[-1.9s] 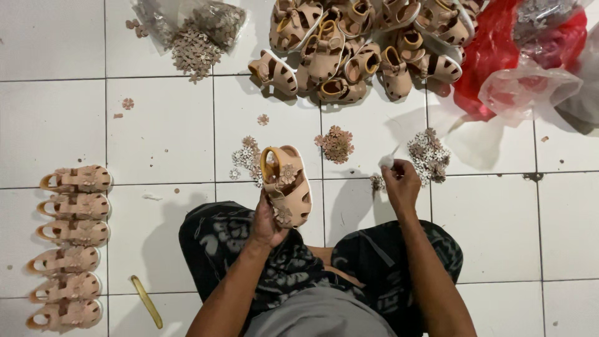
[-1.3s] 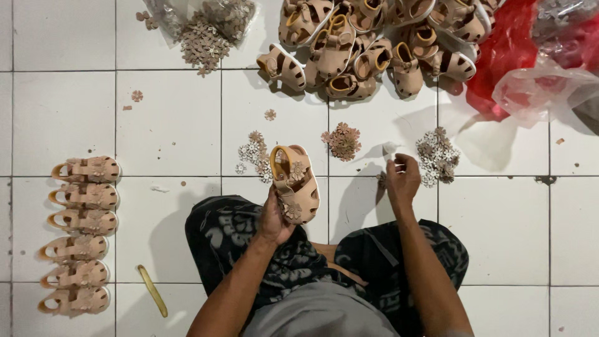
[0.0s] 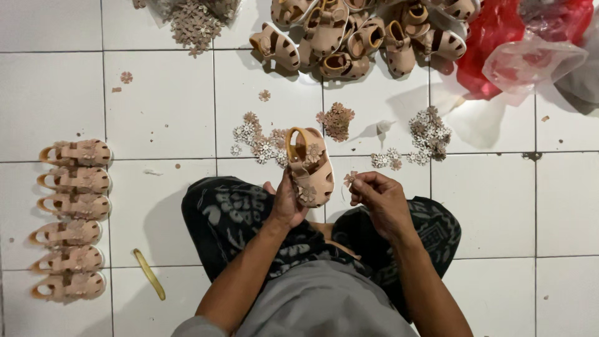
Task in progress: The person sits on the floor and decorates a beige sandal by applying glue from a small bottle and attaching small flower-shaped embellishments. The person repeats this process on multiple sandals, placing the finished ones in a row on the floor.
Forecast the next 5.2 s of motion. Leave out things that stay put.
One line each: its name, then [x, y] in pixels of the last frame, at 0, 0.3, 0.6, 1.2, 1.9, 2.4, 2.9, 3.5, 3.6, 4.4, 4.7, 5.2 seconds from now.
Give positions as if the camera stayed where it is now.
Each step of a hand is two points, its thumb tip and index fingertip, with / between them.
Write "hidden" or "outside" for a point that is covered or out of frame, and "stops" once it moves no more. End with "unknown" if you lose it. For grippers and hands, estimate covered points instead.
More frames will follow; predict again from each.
beige sandal: [310, 167] [318, 167] [319, 167] [323, 169] [325, 173] [327, 177] [335, 190] [335, 200] [336, 204] [334, 207] [337, 211] [325, 188]
small flower embellishment: [351, 179] [347, 196] [347, 196] [338, 196] [336, 197] [334, 201] [328, 216] [323, 222] hidden hidden hidden hidden
left hand: [289, 164]/[311, 156] [297, 164]/[316, 155] [296, 165]/[318, 156] [299, 165]/[322, 157] [299, 166]/[325, 161] [304, 167]/[329, 167] [323, 168]/[343, 180] [325, 177]/[339, 195] [326, 182]/[341, 198] [328, 183]/[337, 201] [332, 188]/[342, 205] [307, 171]/[336, 179]
right hand: [358, 182]/[354, 181] [353, 196]/[353, 198] [354, 196]/[352, 193] [349, 193]/[347, 196] [343, 195]/[345, 200] [345, 200]/[346, 209] [340, 220]/[340, 201] [331, 228]/[331, 226] [330, 231]/[329, 230] [326, 234]/[332, 232] [326, 236]/[328, 237] [342, 216]/[345, 192]

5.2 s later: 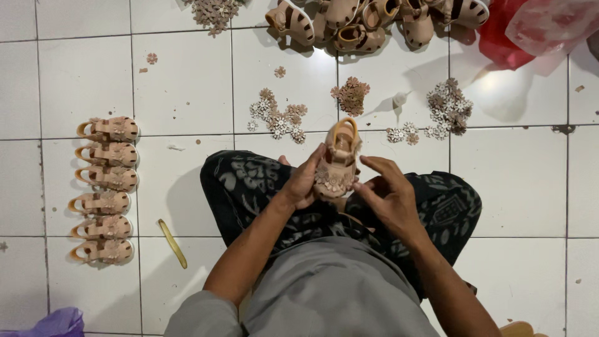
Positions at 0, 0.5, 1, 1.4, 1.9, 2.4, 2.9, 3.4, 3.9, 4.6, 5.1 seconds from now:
beige sandal: [338, 159] [334, 149] [335, 143] [344, 170] [287, 161] [179, 194] [140, 118] [136, 103] [118, 103] stops
beige sandal: [291, 22] [291, 22] [291, 22] [291, 22] [291, 22] [291, 22] [291, 22] [291, 22] [291, 22] [296, 31] [343, 102]
left hand: [321, 144]/[350, 153] [314, 143]/[340, 143] [312, 138]/[334, 133] [331, 149]/[357, 158] [282, 144]/[311, 141] [182, 186]/[186, 181] [182, 114]/[139, 110] [182, 109]/[149, 90] [196, 106]/[163, 93] [295, 27]/[290, 25] [325, 105]/[324, 100]
right hand: [355, 187]/[358, 164] [347, 178]/[348, 164] [360, 168]/[359, 170] [353, 193]/[355, 184] [350, 160]/[349, 145] [374, 125]/[374, 120] [370, 152]/[371, 145] [367, 150]/[369, 143] [355, 149]/[356, 141] [373, 181]/[375, 175] [351, 134]/[364, 111]

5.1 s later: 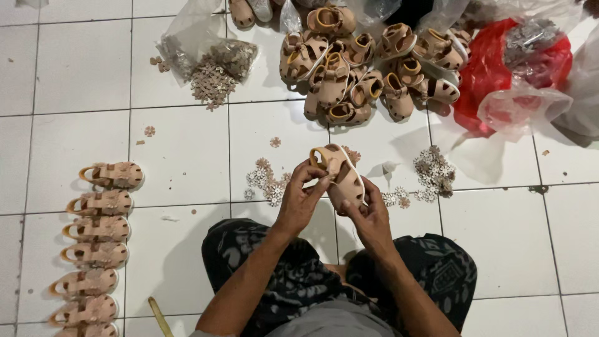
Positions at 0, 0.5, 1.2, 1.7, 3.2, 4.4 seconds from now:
beige sandal: [339, 178] [330, 236] [342, 245] [323, 224] [332, 202] [335, 202]
small white glue bottle: [388, 169] [388, 169] [388, 169] [388, 169] [412, 277] [410, 273]
left hand: [321, 177]/[319, 169] [307, 199]/[348, 204] [312, 203]/[349, 209] [295, 202]/[327, 199] [305, 187]/[335, 178] [308, 188]/[338, 179]
right hand: [347, 202]/[357, 178] [351, 268]/[362, 234] [353, 251]/[363, 227] [379, 186]/[396, 173] [410, 272]/[418, 257] [412, 268]/[416, 256]

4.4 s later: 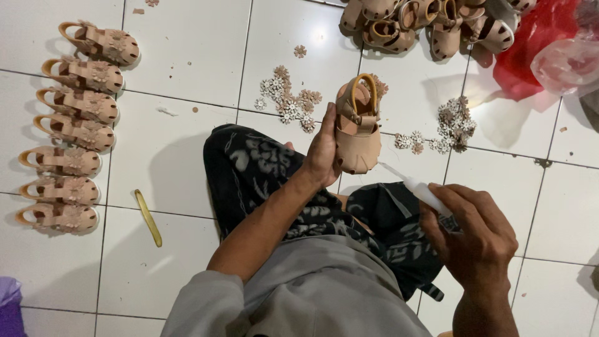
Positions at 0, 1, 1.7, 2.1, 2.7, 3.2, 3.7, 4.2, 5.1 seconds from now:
beige sandal: [358, 125] [358, 127] [358, 129] [358, 128] [358, 128] [356, 128] [354, 129] [339, 128] [326, 134]
small white glue bottle: [432, 200] [431, 200] [428, 198] [429, 198] [426, 199] [430, 198] [422, 198] [450, 180] [409, 113]
left hand: [329, 108]/[359, 108] [330, 111]/[359, 109] [330, 111]/[361, 110] [330, 110]/[359, 110] [331, 108]/[362, 111] [331, 108]/[360, 111] [329, 110]/[357, 112] [314, 109]/[346, 116] [304, 114]/[332, 124]
right hand: [424, 202]/[435, 189] [422, 202]/[434, 188] [419, 200]/[432, 188] [419, 200]/[431, 186] [417, 203]/[429, 188] [418, 202]/[429, 186] [410, 203]/[420, 188] [438, 188]/[446, 177] [395, 112]/[407, 109]

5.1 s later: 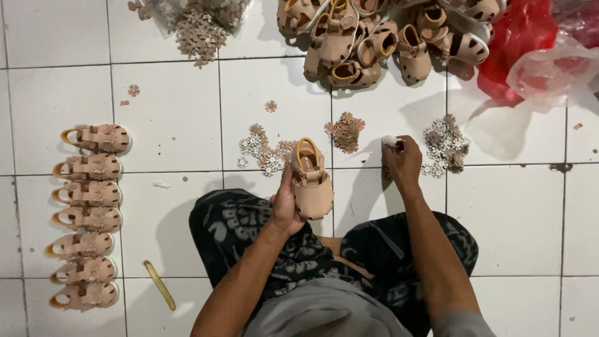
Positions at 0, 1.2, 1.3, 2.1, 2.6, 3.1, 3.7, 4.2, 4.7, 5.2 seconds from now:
beige sandal: [312, 179] [321, 185] [321, 184] [332, 182] [342, 184] [343, 186] [343, 191] [350, 208] [357, 213] [361, 228]
small flower embellishment: hidden [384, 165] [384, 166] [367, 214] [346, 225] [347, 220] [345, 223] [349, 236] [348, 242] [347, 259]
left hand: [285, 165]/[317, 166] [295, 169]/[331, 177] [295, 169]/[330, 176] [304, 168]/[339, 170] [311, 171]/[341, 164] [313, 173]/[341, 165] [314, 175]/[346, 173] [327, 181]/[366, 191] [337, 182]/[364, 189] [347, 197]/[374, 207]
right hand: [383, 139]/[395, 133] [386, 169]/[388, 162] [386, 167]/[380, 164] [375, 216]/[371, 210] [355, 230]/[358, 227] [356, 224]/[359, 223] [355, 225]/[358, 226] [374, 233]/[375, 213] [351, 248]/[355, 232] [348, 258]/[345, 255]

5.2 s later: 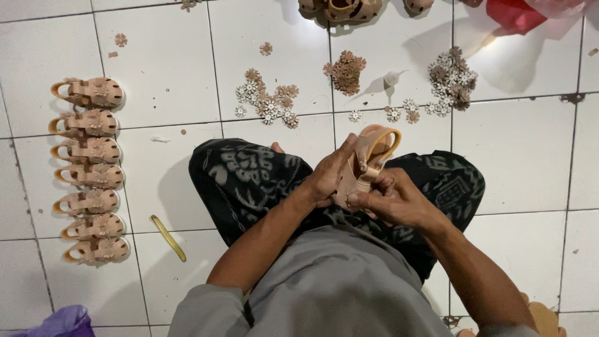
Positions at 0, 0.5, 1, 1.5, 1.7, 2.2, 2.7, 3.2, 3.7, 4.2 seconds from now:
beige sandal: [364, 168] [364, 166] [363, 167] [358, 163] [339, 139] [331, 132] [342, 147] [348, 156] [335, 134] [324, 129]
small flower embellishment: [351, 198] [352, 193] [349, 195] [343, 194] [345, 169] [340, 163] [337, 176] [337, 184] [336, 162] [327, 151]
left hand: [349, 137]/[377, 150] [351, 133]/[376, 147] [350, 134]/[375, 150] [344, 130]/[370, 147] [309, 123]/[331, 117] [300, 118]/[326, 110] [322, 117]/[349, 128] [333, 123]/[357, 136] [310, 112]/[340, 118] [300, 111]/[335, 117]
right hand: [352, 196]/[349, 195] [360, 198]/[360, 199] [357, 197]/[357, 199] [348, 193]/[347, 189] [347, 177]/[359, 142] [341, 166]/[344, 146] [344, 176]/[341, 154] [341, 183]/[336, 180] [343, 169]/[350, 142] [350, 155]/[355, 143]

